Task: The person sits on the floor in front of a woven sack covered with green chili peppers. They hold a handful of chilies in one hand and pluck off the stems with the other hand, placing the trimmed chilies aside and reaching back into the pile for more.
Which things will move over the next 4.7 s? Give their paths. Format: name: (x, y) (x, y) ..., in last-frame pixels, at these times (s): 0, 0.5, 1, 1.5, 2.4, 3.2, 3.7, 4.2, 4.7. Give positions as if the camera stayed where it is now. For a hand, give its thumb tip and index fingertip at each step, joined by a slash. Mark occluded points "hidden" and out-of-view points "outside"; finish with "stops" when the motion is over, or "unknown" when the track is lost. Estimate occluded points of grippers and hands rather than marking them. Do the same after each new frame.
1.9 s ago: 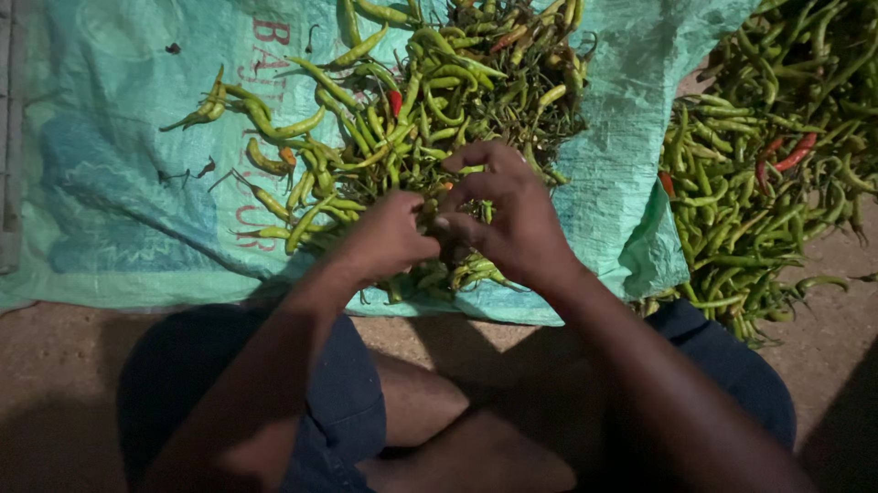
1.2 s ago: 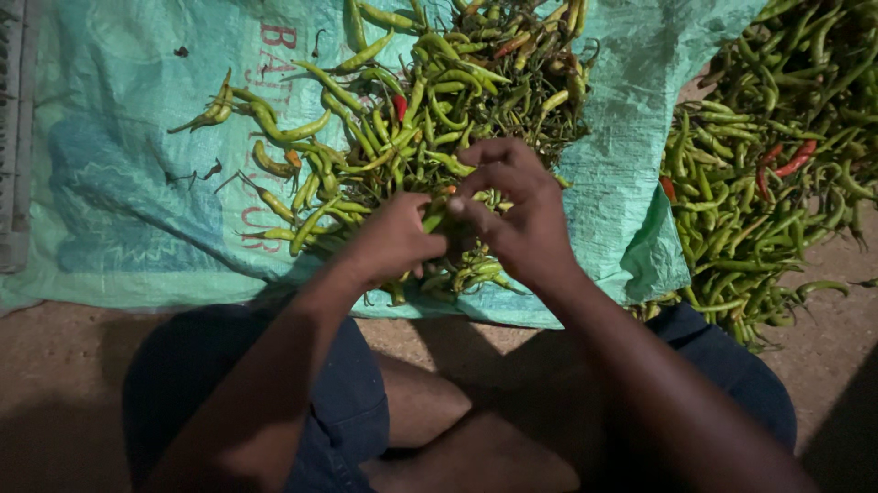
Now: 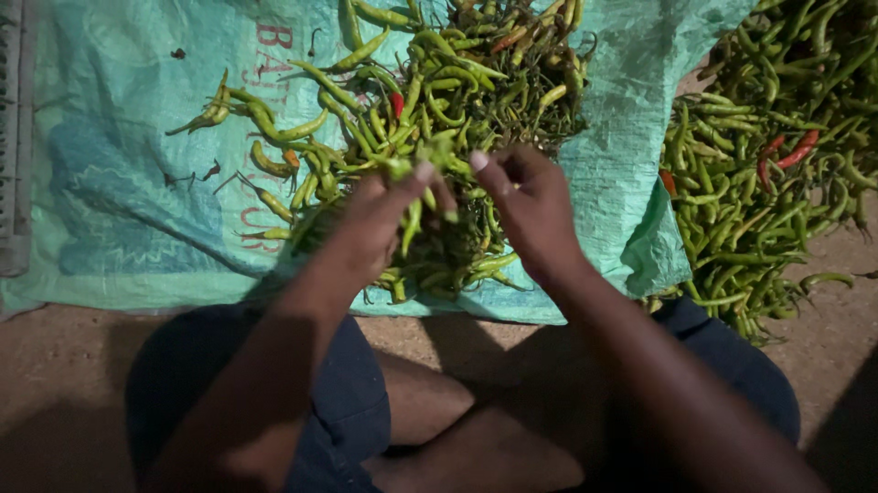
bunch of green chili peppers: (414, 189) (400, 182) (395, 182) (358, 157) (431, 200) (403, 175) (403, 176) (390, 165) (393, 165)
left hand: (428, 162)/(443, 199) (403, 156)/(431, 148) (401, 161)/(421, 163) (364, 138)/(378, 126) (449, 200)/(423, 176) (424, 177)/(425, 165) (425, 183)/(423, 161) (415, 172)/(404, 143) (426, 174)/(414, 144)
right hand: (476, 161)/(485, 182) (426, 227)/(423, 232) (437, 215)/(454, 234) (471, 187)/(482, 189) (471, 168)/(478, 176) (473, 211)/(468, 194) (447, 216)/(453, 192) (454, 200)/(449, 199) (444, 212)/(464, 217)

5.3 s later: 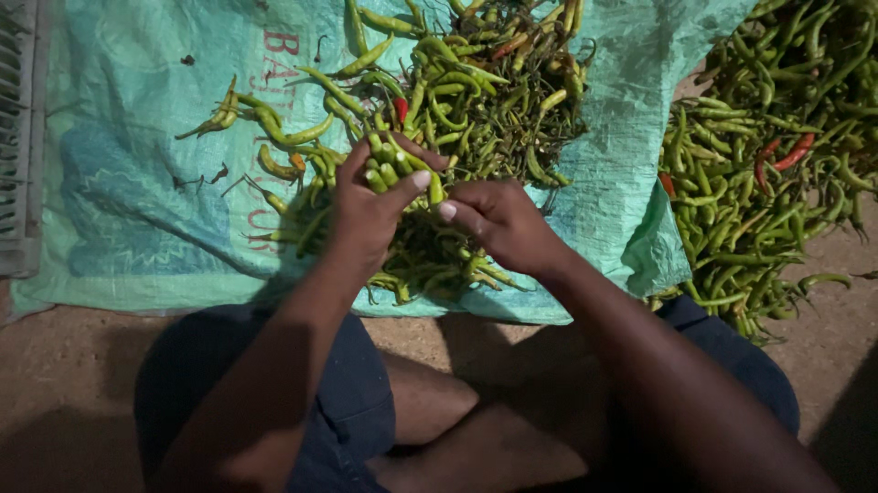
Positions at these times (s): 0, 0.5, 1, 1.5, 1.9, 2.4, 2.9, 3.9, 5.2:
bunch of green chili peppers: (395, 167) (387, 162) (399, 176) (375, 158) (387, 160) (390, 180) (377, 167) (367, 177) (389, 167)
left hand: (428, 177)/(413, 149) (417, 172)/(407, 147) (430, 183)/(422, 161) (405, 164)/(381, 136) (416, 169)/(402, 142) (427, 193)/(412, 176) (411, 179)/(386, 152) (361, 161)/(369, 150) (393, 188)/(393, 140)
right hand: (441, 209)/(468, 227) (462, 177)/(478, 210) (451, 209)/(447, 210) (467, 186)/(470, 176) (458, 202)/(444, 189) (451, 204)/(448, 203) (475, 185)/(473, 184) (442, 248)/(439, 212) (417, 267)/(408, 233)

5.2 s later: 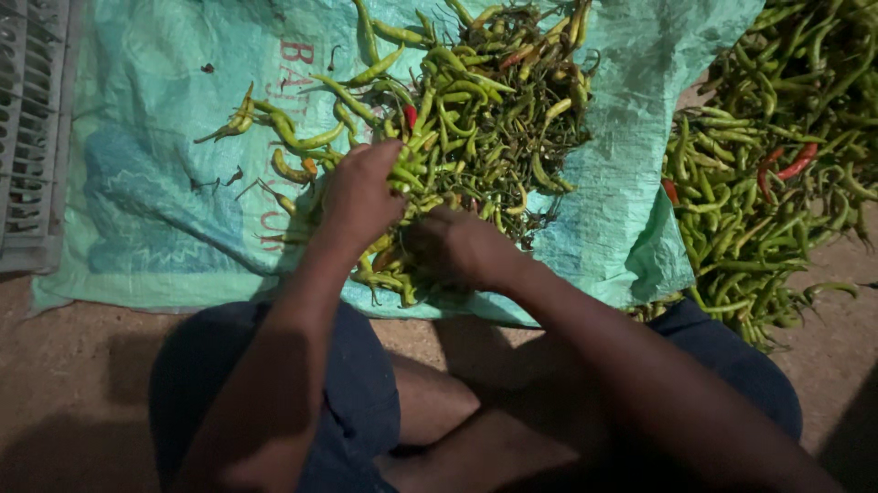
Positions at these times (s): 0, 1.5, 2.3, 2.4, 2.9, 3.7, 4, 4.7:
bunch of green chili peppers: (398, 173) (439, 198) (396, 172) (386, 171) (381, 168) (405, 187) stops
left hand: (401, 193)/(402, 146) (473, 211)/(440, 162) (419, 170)/(426, 152) (398, 166)/(405, 150) (408, 154)/(406, 144) (428, 179)/(424, 164) (434, 183)/(416, 158) (437, 191)/(418, 157)
right hand: (423, 271)/(415, 238) (469, 165)/(463, 175) (491, 171)/(505, 169) (481, 188)/(496, 168) (453, 223)/(435, 209) (429, 220)/(448, 184) (429, 214)/(439, 213) (440, 197)/(448, 221)

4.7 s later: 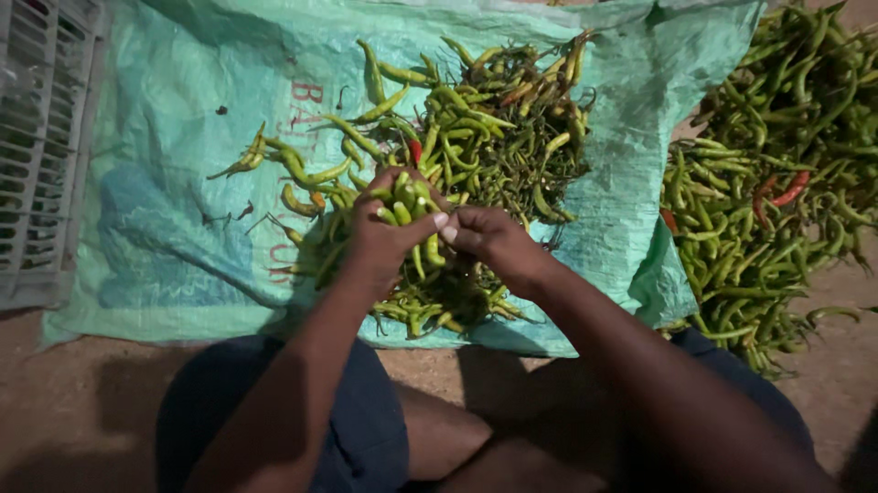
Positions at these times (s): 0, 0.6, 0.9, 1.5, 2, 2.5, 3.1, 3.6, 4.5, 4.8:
bunch of green chili peppers: (412, 212) (414, 212) (414, 216) (361, 198) (352, 179) (416, 193) (420, 192) (397, 178) (419, 207) (421, 208)
left hand: (441, 221)/(422, 189) (445, 228)/(429, 196) (443, 227)/(428, 208) (378, 181)/(384, 163) (366, 159)/(373, 149) (439, 187)/(435, 174) (452, 207)/(440, 183) (423, 175)/(412, 155) (447, 213)/(447, 196) (446, 219)/(447, 188)
right hand: (444, 226)/(452, 250) (447, 230)/(443, 246) (468, 220)/(471, 228) (486, 207)/(476, 162) (468, 218)/(459, 191) (457, 223)/(462, 213) (465, 187)/(475, 202) (489, 210)/(486, 203) (468, 190)/(459, 203) (469, 196)/(467, 198)

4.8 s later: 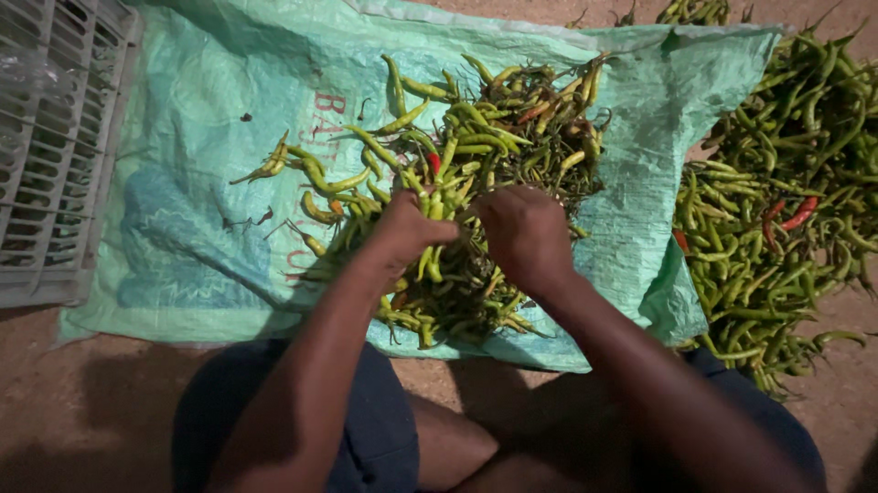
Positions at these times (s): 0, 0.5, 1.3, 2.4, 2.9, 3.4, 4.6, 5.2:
bunch of green chili peppers: (434, 219) (413, 207) (428, 213) (429, 219) (425, 216) (438, 217) (405, 205) (422, 219)
left hand: (458, 230)/(460, 200) (433, 196)/(441, 184) (462, 219)/(434, 175) (456, 208)/(460, 183) (453, 209)/(451, 184) (469, 228)/(461, 198) (426, 199)/(438, 183) (440, 222)/(456, 206)
right hand: (483, 209)/(481, 210) (453, 249)/(436, 215) (512, 189)/(529, 198) (476, 210)/(472, 209) (497, 182)/(498, 207) (473, 211)/(476, 216) (498, 180)/(481, 196) (479, 195)/(480, 200)

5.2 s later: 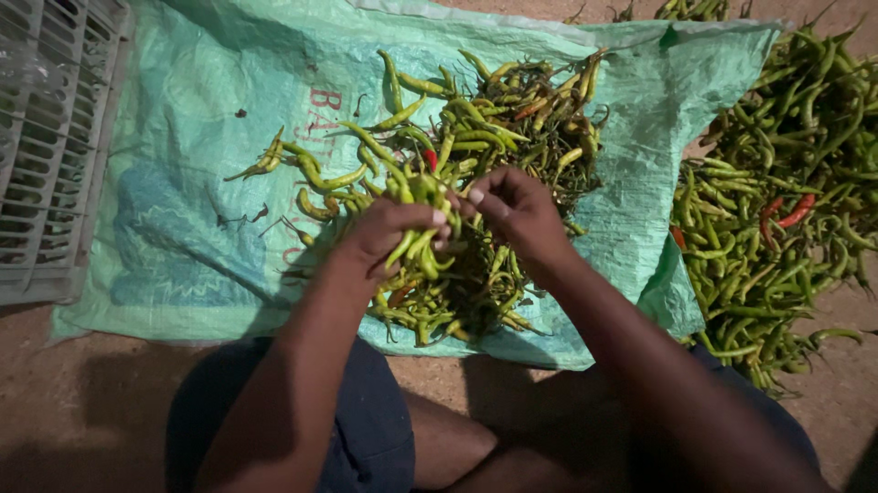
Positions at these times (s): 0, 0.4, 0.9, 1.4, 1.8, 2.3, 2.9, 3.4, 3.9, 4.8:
bunch of green chili peppers: (418, 216) (408, 206) (424, 205) (388, 192) (396, 198) (420, 223) (425, 236) (385, 194) (406, 220) (411, 215)
left hand: (436, 219)/(453, 203) (424, 205)/(437, 186) (446, 218)/(446, 196) (403, 189)/(413, 170) (410, 194)/(424, 177) (436, 227)/(453, 215) (445, 247)/(448, 246) (396, 183)/(413, 164) (419, 223)/(439, 202) (431, 217)/(444, 200)
right hand: (476, 192)/(477, 197) (462, 219)/(465, 229) (483, 216)/(489, 230) (461, 251)/(451, 232) (456, 255)/(455, 242) (482, 193)/(481, 201) (493, 194)/(500, 197) (448, 268)/(452, 259) (483, 203)/(510, 201) (493, 192)/(505, 191)

